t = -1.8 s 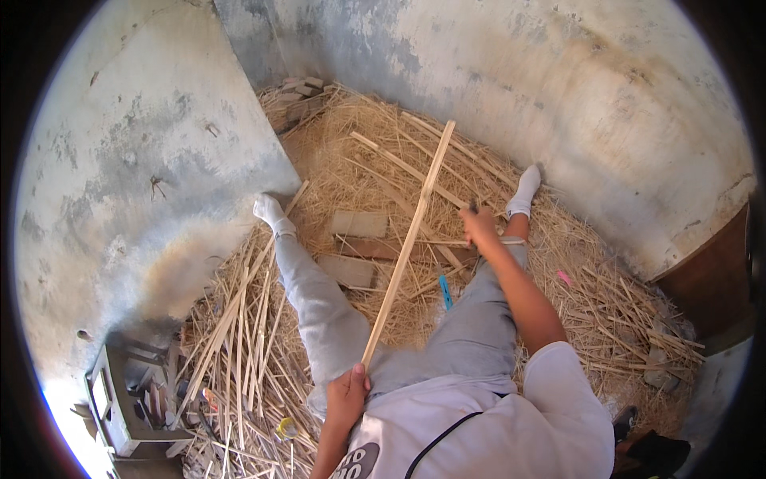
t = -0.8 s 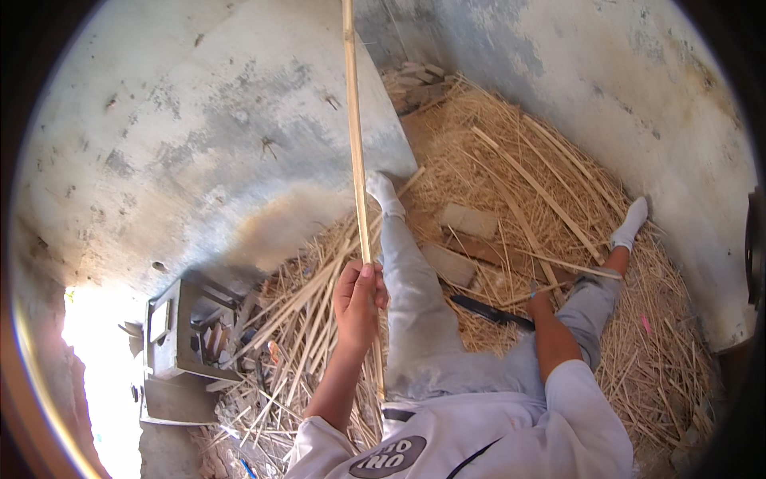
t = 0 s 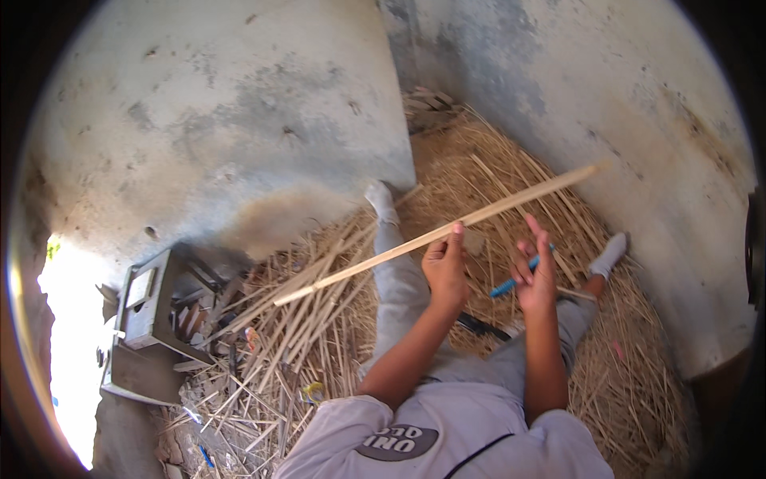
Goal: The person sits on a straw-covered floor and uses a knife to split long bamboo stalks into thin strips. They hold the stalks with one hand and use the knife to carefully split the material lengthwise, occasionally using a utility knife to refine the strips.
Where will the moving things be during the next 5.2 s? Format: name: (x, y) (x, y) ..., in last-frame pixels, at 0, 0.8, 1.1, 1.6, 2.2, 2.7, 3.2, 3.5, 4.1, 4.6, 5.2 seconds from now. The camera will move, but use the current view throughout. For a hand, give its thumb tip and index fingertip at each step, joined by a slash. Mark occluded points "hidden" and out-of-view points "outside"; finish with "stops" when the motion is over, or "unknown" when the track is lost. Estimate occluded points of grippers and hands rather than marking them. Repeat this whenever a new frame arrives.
long flat bamboo strip: (445, 231) (512, 255) (491, 279) (497, 289) (514, 270) (544, 296) (499, 290) (496, 292) (496, 325) (486, 313) (490, 322)
blue utility knife: (522, 272) (566, 260) (573, 276) (512, 299) (558, 220) (675, 144) (516, 318) (506, 314) (600, 264) (527, 314) (586, 267)
left hand: (459, 227)/(461, 228) (443, 307)/(426, 286) (436, 311)/(428, 323) (475, 317)/(472, 333) (480, 313)/(476, 332) (483, 345)/(479, 357) (473, 324)/(471, 324) (472, 326)/(467, 328) (467, 353)/(471, 345) (460, 340)/(460, 339) (461, 347)/(461, 344)
right hand: (545, 235)/(530, 220) (578, 219)/(567, 217) (573, 242)/(563, 254) (510, 278)/(512, 287) (552, 208)/(553, 210) (672, 146)/(672, 156) (513, 308)/(518, 313) (505, 299)/(509, 307) (598, 260)/(598, 261) (526, 301)/(532, 311) (583, 272)/(585, 270)

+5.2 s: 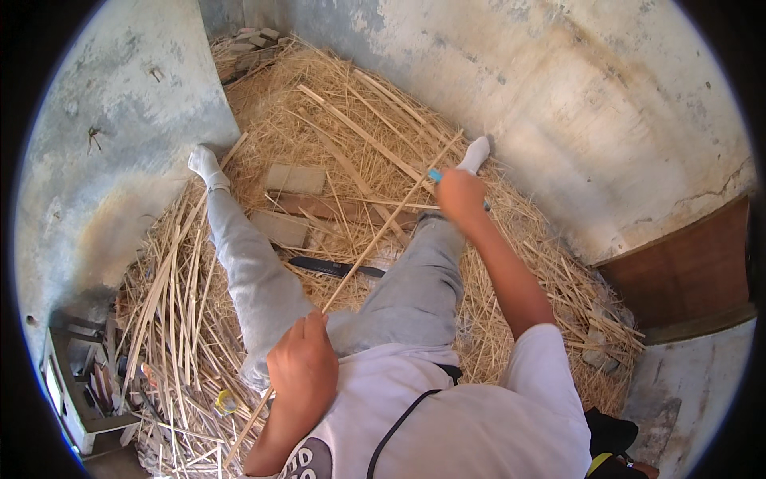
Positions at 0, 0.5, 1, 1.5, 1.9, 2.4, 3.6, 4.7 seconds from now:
long flat bamboo strip: (343, 284) (345, 302) (329, 302) (335, 273) (319, 255) (278, 241) (373, 256) (342, 268)
blue utility knife: (445, 182) (490, 169) (487, 172) (370, 261) (359, 223) (313, 196) (456, 122) (420, 127)
left hand: (321, 324)/(320, 321) (315, 343)/(313, 335) (283, 357)/(283, 355) (319, 323)/(321, 328) (314, 308)/(317, 307) (281, 294)/(286, 290) (342, 328)/(346, 350) (333, 327)/(330, 331)
right hand: (443, 186)/(445, 184) (490, 170)/(493, 171) (481, 171)/(484, 175) (359, 246)/(368, 252) (348, 193)/(362, 204) (302, 169)/(313, 180) (451, 125)/(454, 117) (420, 123)/(423, 129)

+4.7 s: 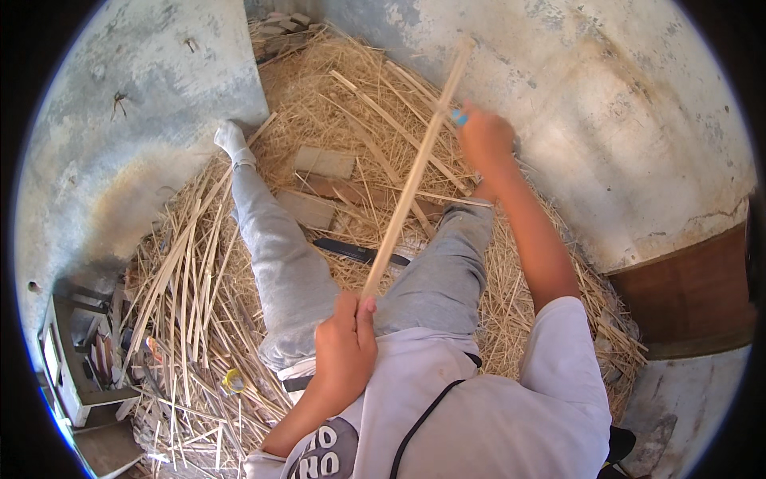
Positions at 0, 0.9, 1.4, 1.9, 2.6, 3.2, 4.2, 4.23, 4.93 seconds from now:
long flat bamboo strip: (387, 248) (397, 274) (412, 292) (396, 271) (377, 258) (400, 267) (112, 202) (118, 206) (356, 276)
blue utility knife: (466, 121) (482, 177) (536, 152) (478, 174) (391, 283) (439, 184) (355, 275) (353, 272) (459, 205)
left hand: (372, 306)/(367, 311) (381, 318)/(371, 323) (385, 336)/(370, 341) (360, 332)/(355, 341) (358, 307)/(358, 316) (395, 305)/(391, 308) (74, 211)/(99, 172) (84, 222)/(108, 183) (336, 311)/(320, 305)
right hand: (466, 116)/(468, 123) (476, 179)/(477, 176) (525, 147)/(528, 148) (477, 179)/(479, 170) (387, 260)/(400, 273) (431, 181)/(438, 184) (319, 289)/(312, 249) (319, 278)/(314, 242) (445, 167)/(454, 182)

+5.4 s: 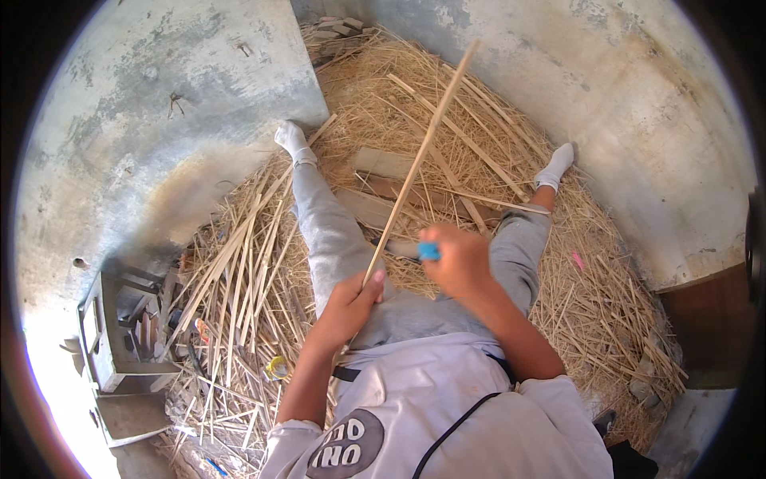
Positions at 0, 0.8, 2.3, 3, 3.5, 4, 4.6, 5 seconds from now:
long flat bamboo strip: (383, 239) (383, 205) (448, 230) (460, 250) (502, 244) (499, 228) (498, 262) (455, 230)
blue utility knife: (431, 251) (409, 205) (550, 87) (547, 181) (532, 209) (524, 199) (615, 64) (538, 188)
left hand: (380, 279)/(375, 297) (389, 237)/(373, 266) (418, 312)/(418, 337) (445, 280)/(438, 295) (495, 247)/(479, 284) (489, 236)/(474, 276) (486, 266)/(469, 301) (453, 251)/(446, 250)
right hand: (426, 236)/(436, 237) (410, 185)/(413, 197) (561, 95)/(561, 100) (527, 155)/(516, 176) (508, 188)/(513, 199) (509, 179)/(515, 177) (592, 56)/(586, 66) (534, 172)/(538, 173)

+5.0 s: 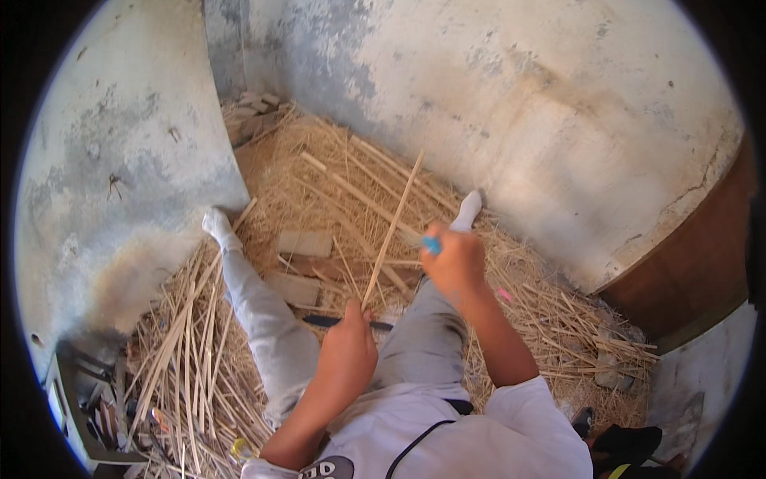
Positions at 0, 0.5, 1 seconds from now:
long flat bamboo strip: (366, 299) (386, 315) (394, 316)
blue utility knife: (434, 245) (450, 187) (427, 286)
left hand: (369, 317)/(362, 318) (378, 346)/(375, 339) (388, 322)/(400, 350)
right hand: (428, 233)/(433, 233) (449, 200)/(451, 203) (415, 269)/(422, 273)

